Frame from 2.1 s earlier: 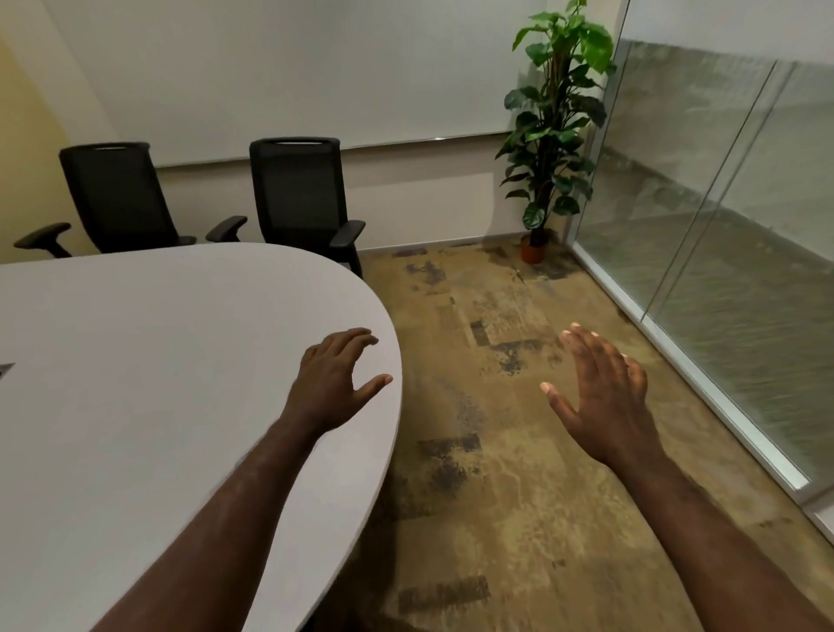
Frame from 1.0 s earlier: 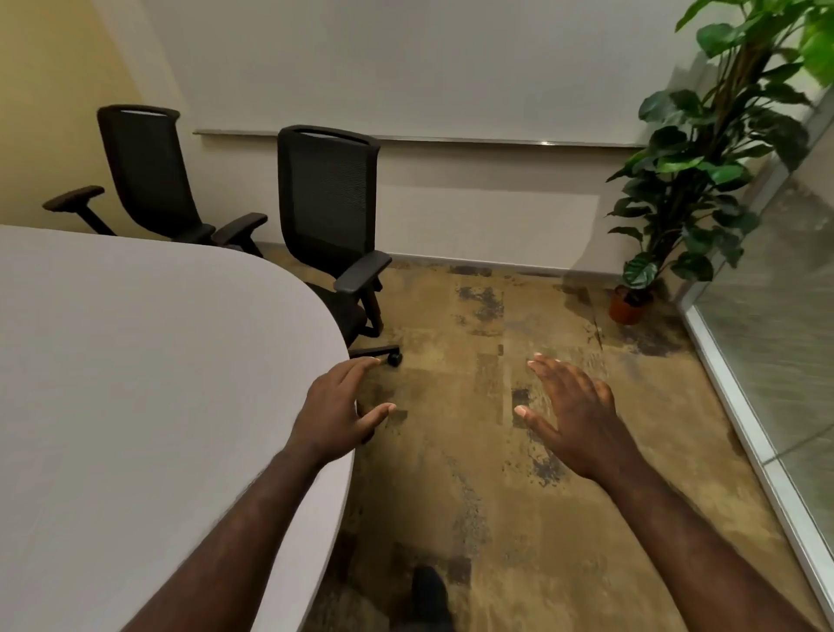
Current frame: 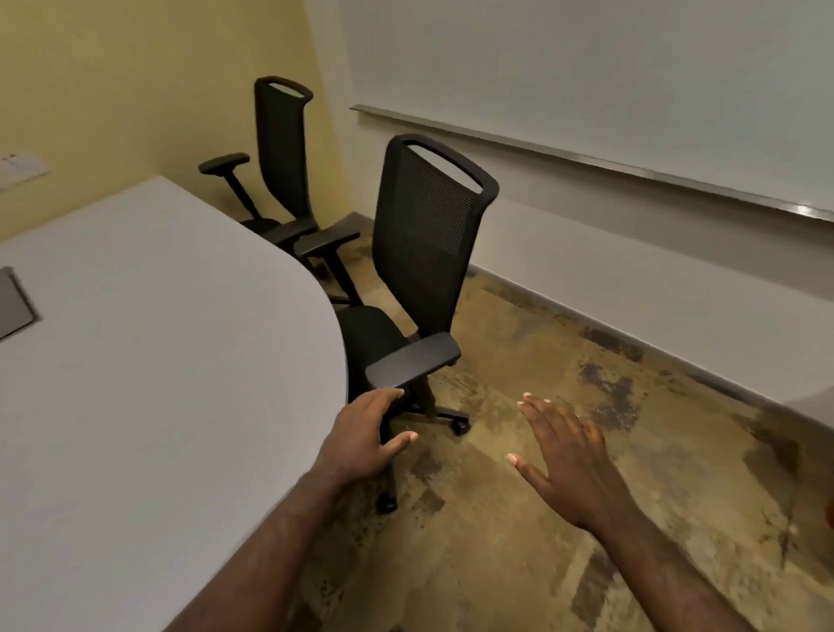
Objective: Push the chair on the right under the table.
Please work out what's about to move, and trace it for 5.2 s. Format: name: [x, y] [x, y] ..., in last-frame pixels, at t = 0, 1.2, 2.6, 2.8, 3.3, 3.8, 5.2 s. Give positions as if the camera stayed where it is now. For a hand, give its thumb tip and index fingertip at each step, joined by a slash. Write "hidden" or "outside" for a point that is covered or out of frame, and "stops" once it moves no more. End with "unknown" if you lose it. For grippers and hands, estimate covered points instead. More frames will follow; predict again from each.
black mesh-back office chair: [404, 306] [404, 306] [421, 314] [422, 319] [420, 325] [410, 322] [410, 322]
left hand: [417, 432]/[403, 388] [393, 377]/[368, 390] [395, 383]/[401, 392] [395, 385]/[399, 394] [394, 384]/[401, 393] [379, 391]/[376, 401] [357, 233]/[359, 238]
right hand: [512, 454]/[523, 399] [416, 378]/[403, 340] [418, 402]/[403, 364] [420, 404]/[404, 366] [423, 408]/[402, 364] [423, 348]/[414, 311] [447, 151]/[433, 140]

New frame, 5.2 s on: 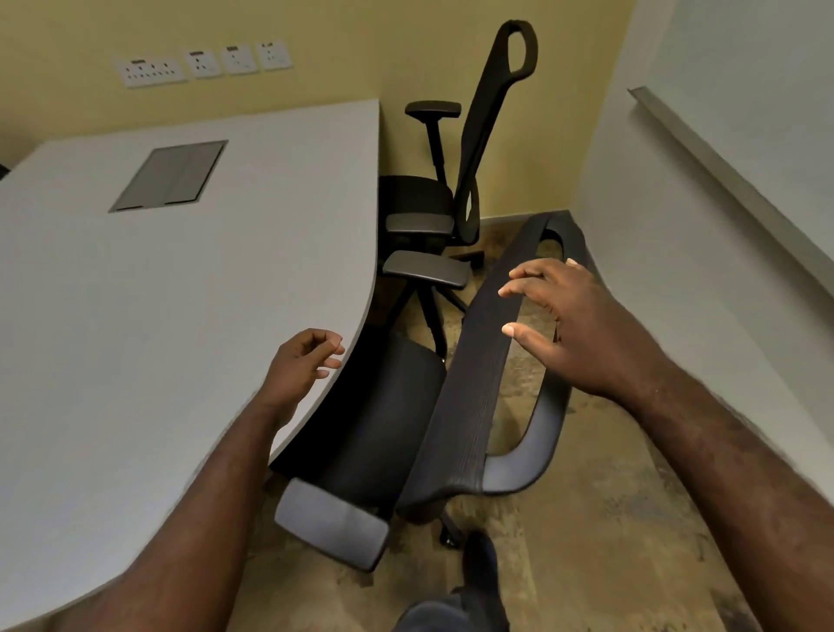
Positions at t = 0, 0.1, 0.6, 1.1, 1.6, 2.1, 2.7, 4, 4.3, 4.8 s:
black mesh-back office chair: [424, 424] [424, 424] [424, 424] [424, 424] [424, 424] [424, 424] [453, 406] [448, 426] stops
left hand: [332, 338]/[340, 341] [339, 321]/[346, 324] [384, 277]/[391, 281] [473, 270]/[451, 252] [453, 265]/[426, 245] [441, 287]/[396, 267] [451, 279]/[396, 264] [438, 299]/[392, 291] [432, 299]/[387, 294] [407, 291]/[360, 288]
right hand: [507, 326]/[500, 288] [514, 300]/[508, 264] [546, 191]/[541, 162] [529, 190]/[515, 171] [476, 214]/[460, 199] [430, 254]/[416, 242] [411, 269]/[412, 280] [409, 282]/[396, 265] [398, 268]/[385, 259] [371, 250]/[360, 247]

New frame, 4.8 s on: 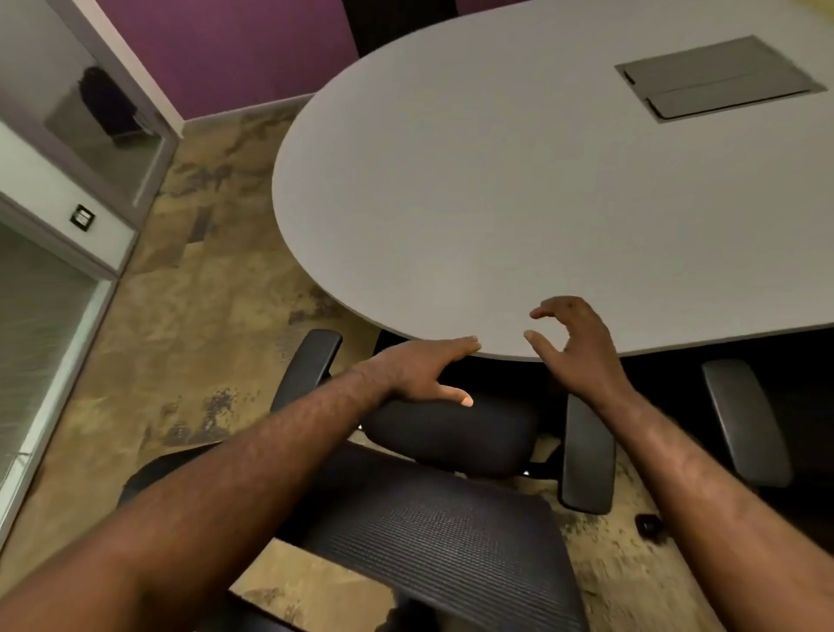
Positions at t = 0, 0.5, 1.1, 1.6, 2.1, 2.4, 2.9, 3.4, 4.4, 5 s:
black mesh-back office chair: [437, 489] [437, 489] [437, 489] [437, 489] [414, 472] [409, 473] [400, 461] [401, 449] [401, 449] [425, 464]
left hand: [471, 396]/[476, 336] [351, 360]/[372, 315] [265, 332]/[279, 319] [244, 314]/[255, 306] [308, 343]/[314, 351] [323, 354]/[329, 363] [330, 350]/[333, 360] [292, 317]/[302, 298] [210, 366]/[237, 307] [145, 631]/[204, 549]
right hand: [528, 335]/[531, 319] [407, 341]/[418, 295] [290, 337]/[314, 283] [255, 308]/[293, 283] [270, 376]/[327, 379] [280, 382]/[322, 383] [288, 374]/[329, 378] [282, 316]/[340, 310] [276, 418]/[332, 338] outside

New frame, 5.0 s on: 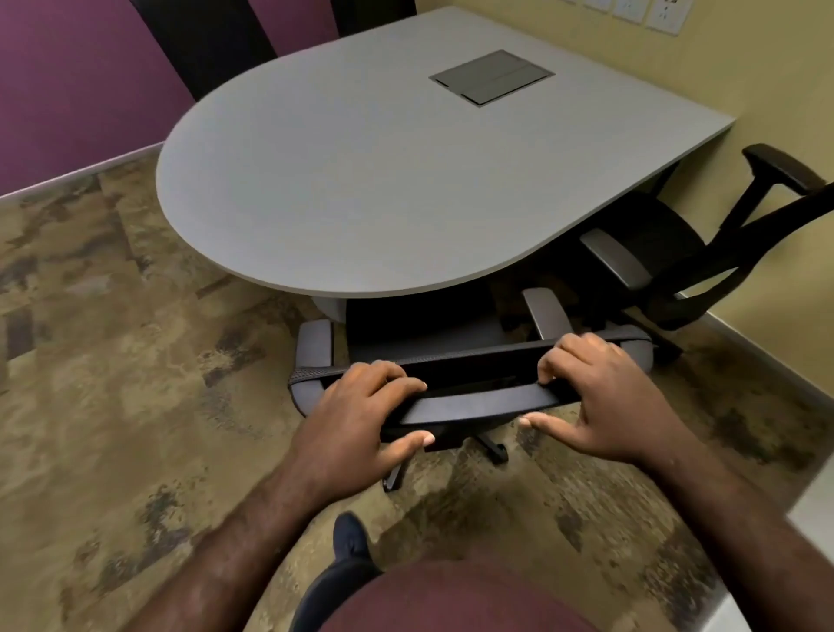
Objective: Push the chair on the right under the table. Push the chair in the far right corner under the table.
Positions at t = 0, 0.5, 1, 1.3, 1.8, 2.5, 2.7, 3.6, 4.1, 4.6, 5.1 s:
black mesh-back office chair: [450, 384] [443, 390] [440, 376] [438, 347] [436, 330] [432, 322] [430, 320] [427, 316] stops
left hand: [430, 435]/[423, 384] [409, 423]/[395, 416] [385, 375]/[376, 369] [391, 317]/[383, 314] [412, 282]/[402, 275] [407, 265]/[400, 262] [407, 262]/[401, 259] [415, 259]/[390, 257] [523, 179]/[489, 175] [720, 147]/[679, 141] [800, 106]/[766, 101]
right hand: [520, 423]/[542, 388] [558, 410]/[565, 399] [533, 366]/[541, 357] [519, 310]/[526, 301] [528, 266]/[529, 255] [522, 248]/[525, 239] [520, 245]/[523, 235] [504, 248]/[511, 233] [581, 193]/[605, 156] [766, 153]/[788, 123] outside

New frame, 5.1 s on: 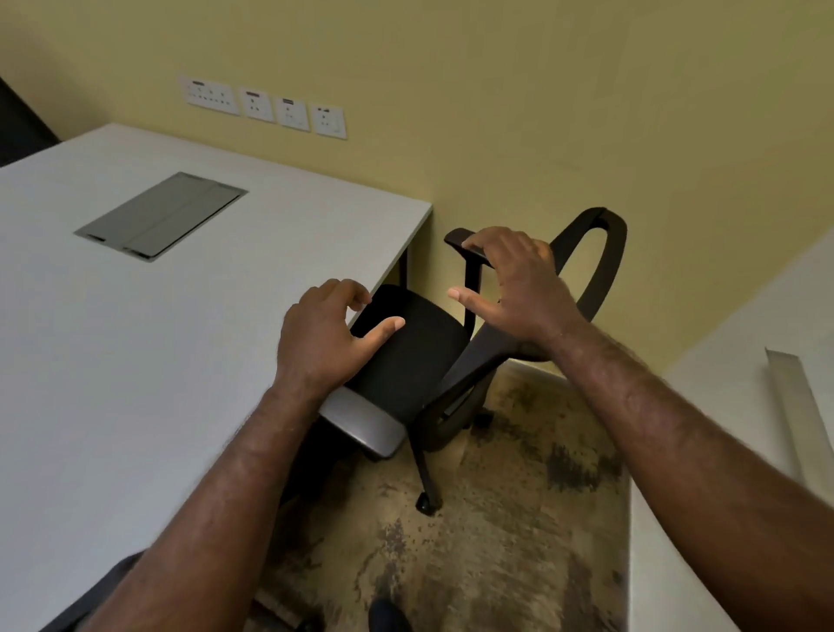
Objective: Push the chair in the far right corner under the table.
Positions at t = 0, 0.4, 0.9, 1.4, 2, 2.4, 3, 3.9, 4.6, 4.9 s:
black mesh-back office chair: [443, 378] [443, 378] [443, 378] [446, 367] [447, 379] [441, 394] [442, 411] [445, 409] stops
left hand: [400, 317]/[370, 305] [461, 268]/[433, 258] [594, 275]/[555, 267] [610, 322]/[573, 309] [484, 375]/[470, 377] [467, 400]/[455, 404] [377, 421]/[381, 416] [547, 377]/[509, 321] [604, 413]/[576, 359] [604, 435]/[569, 376]
right hand: [454, 288]/[468, 247] [512, 240]/[526, 207] [559, 233]/[568, 231] [575, 254]/[609, 275] [535, 320]/[562, 351] [530, 357]/[557, 391] [481, 438]/[507, 422] [609, 341]/[622, 321] [625, 390]/[650, 377] [600, 392]/[620, 390]

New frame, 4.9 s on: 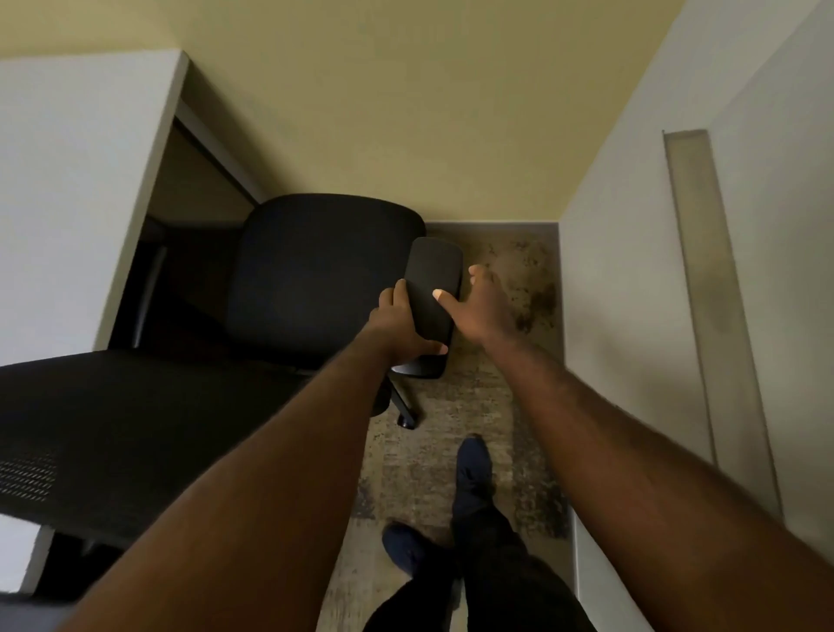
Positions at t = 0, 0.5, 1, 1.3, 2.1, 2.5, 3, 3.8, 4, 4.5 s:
left hand: [444, 349]/[396, 277] [456, 355]/[396, 271] [453, 352]/[400, 280] [451, 361]/[402, 297] [450, 339]/[398, 283] [418, 304]/[383, 237] [189, 282]/[144, 202] outside outside outside
right hand: [436, 289]/[471, 269] [407, 287]/[425, 293] [409, 293]/[422, 299] [410, 310]/[421, 316] [419, 291]/[458, 266] [405, 255]/[442, 219] [169, 268]/[230, 183] outside outside outside/[16, 576]

